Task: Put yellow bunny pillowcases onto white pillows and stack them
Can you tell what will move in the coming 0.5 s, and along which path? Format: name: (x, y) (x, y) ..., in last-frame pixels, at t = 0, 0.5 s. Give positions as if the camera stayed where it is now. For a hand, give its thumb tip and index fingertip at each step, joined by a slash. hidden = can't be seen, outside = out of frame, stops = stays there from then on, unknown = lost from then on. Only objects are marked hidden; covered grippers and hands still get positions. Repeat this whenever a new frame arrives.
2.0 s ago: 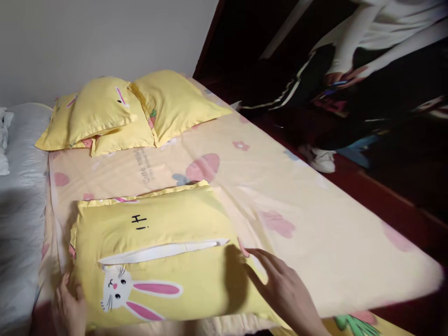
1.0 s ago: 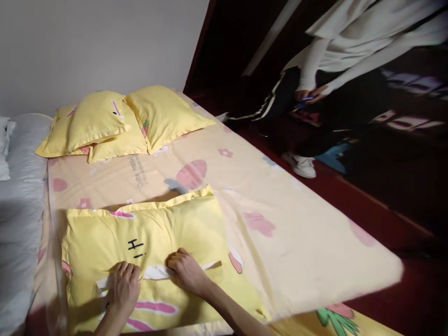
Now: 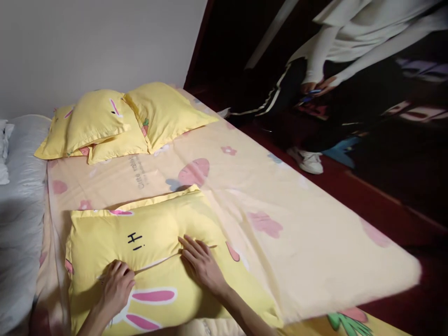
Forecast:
left hand: (130, 277)/(133, 281) (127, 251)/(130, 254)
right hand: (186, 253)/(181, 253) (175, 236)/(175, 240)

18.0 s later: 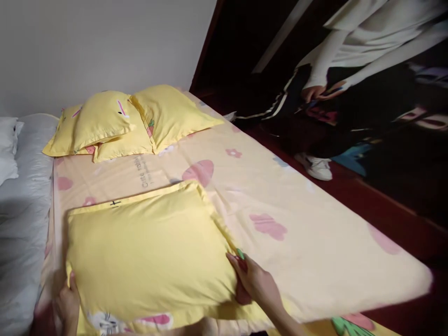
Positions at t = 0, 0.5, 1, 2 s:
right hand: (229, 253)/(242, 265) (231, 273)/(228, 280) (227, 261)/(222, 246) (161, 204)/(163, 199)

